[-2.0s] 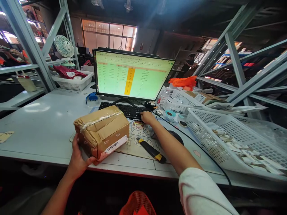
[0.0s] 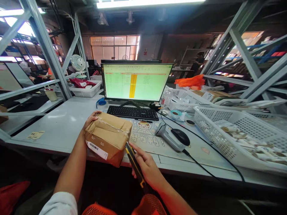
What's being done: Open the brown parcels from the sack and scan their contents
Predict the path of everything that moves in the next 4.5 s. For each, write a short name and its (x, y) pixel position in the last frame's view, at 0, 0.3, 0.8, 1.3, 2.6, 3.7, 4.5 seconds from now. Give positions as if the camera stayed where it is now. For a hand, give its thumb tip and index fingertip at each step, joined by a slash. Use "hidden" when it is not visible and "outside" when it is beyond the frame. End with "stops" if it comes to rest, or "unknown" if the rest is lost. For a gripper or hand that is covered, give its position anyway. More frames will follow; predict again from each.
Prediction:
brown cardboard parcel: (109, 137) (104, 130) (111, 130) (112, 130) (112, 130) (118, 128) (113, 135)
black and yellow utility knife: (136, 167) (148, 164) (149, 144) (139, 146) (152, 129) (156, 144) (156, 144)
left hand: (98, 117)/(100, 112) (93, 125)/(85, 122) (101, 131)/(101, 121) (111, 134)/(109, 124) (114, 131)/(109, 126) (115, 138)/(112, 127) (116, 155)/(107, 158)
right hand: (133, 151)/(129, 141) (145, 150)/(144, 142) (143, 135)/(143, 127) (133, 135)/(130, 126) (151, 132)/(149, 129) (119, 111)/(127, 115) (115, 112)/(123, 117)

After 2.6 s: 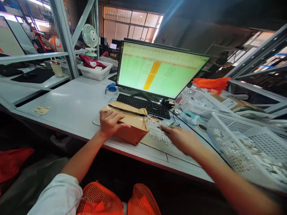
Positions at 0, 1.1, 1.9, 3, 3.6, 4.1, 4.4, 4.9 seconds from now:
brown cardboard parcel: (126, 122) (135, 122) (133, 129) (130, 129) (141, 139) (145, 130) (143, 130) (141, 135)
black and yellow utility knife: (167, 128) (167, 144) (167, 144) (167, 144) (167, 144) (170, 148) (171, 147) (171, 137)
left hand: (130, 124)/(124, 117) (132, 132)/(128, 119) (136, 152)/(126, 153) (146, 142)/(143, 133) (150, 146)/(144, 137) (151, 146)/(143, 136) (148, 144)/(143, 136) (148, 152)/(146, 157)
right hand: (165, 131)/(162, 127) (138, 103)/(147, 109) (137, 104)/(146, 111) (136, 100)/(135, 103) (171, 116)/(159, 111) (177, 144)/(168, 137) (183, 145)/(171, 139) (176, 143)/(170, 137)

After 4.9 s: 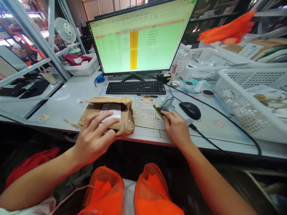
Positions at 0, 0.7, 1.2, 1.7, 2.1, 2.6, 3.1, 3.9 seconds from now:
brown cardboard parcel: (108, 118) (105, 120) (108, 108) (109, 111) (105, 117) (102, 113) (103, 113) (108, 110)
black and yellow utility knife: (161, 112) hidden hidden hidden (161, 127) stops
white printed sachet: (110, 115) (110, 115) (110, 115) (110, 115) (110, 115) (110, 115) (114, 94) (105, 100)
left hand: (116, 131)/(113, 136) (123, 148)/(123, 148) (114, 116)/(120, 114) (122, 139)/(124, 125) (101, 109)/(99, 115) (80, 101)/(79, 106) (71, 105)/(69, 108) (78, 109)/(81, 106)
right hand: (164, 117)/(160, 112) (116, 83)/(124, 92) (119, 82)/(124, 88) (118, 81)/(124, 81) (108, 113)/(114, 116) (125, 102)/(128, 100) (132, 98)/(129, 99) (140, 101)/(129, 97)

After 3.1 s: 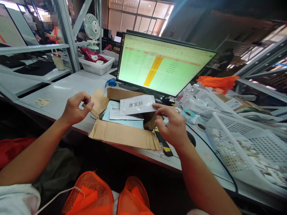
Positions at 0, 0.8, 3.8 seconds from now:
brown cardboard parcel: (125, 121) (127, 119) (73, 212)
light blue wrapped box: (120, 119) (120, 119) (80, 199)
white printed sachet: (138, 105) (125, 108) (125, 108)
left hand: (93, 102)/(89, 104) (92, 107)/(97, 104) (51, 129)/(55, 125)
right hand: (157, 116)/(153, 116) (164, 121)/(153, 114) unknown

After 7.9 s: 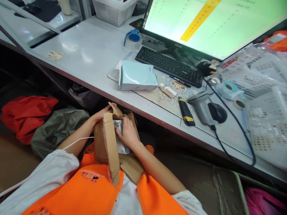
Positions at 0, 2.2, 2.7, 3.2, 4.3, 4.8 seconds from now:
grey barcode scanner: (202, 107) (202, 107) (202, 107) (202, 107) (206, 98) outside
light blue wrapped box: (120, 137) hidden hidden (144, 60) (184, 35) (200, 42)

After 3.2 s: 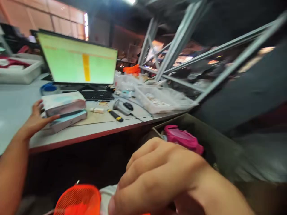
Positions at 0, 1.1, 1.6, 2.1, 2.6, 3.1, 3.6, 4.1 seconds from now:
grey barcode scanner: (121, 107) (118, 104) (129, 83) (115, 94) (115, 98) (122, 104) (120, 108) (116, 119)
light blue wrapped box: (64, 104) (78, 86) (87, 87) (101, 111) (100, 106) (99, 105) (100, 106) (100, 107)
left hand: (61, 114)/(43, 99) (65, 89)/(69, 93) (72, 91)/(75, 95) (95, 119)/(86, 110) (103, 111)/(91, 99) (97, 109)/(90, 103) (100, 110)/(90, 104) (100, 112)/(90, 104)
right hand: outside (119, 108)/(121, 106) (125, 92)/(129, 96) (110, 102)/(112, 103) (109, 105)/(113, 109) (117, 112)/(116, 107) (117, 116)/(114, 113) (120, 126)/(115, 122)

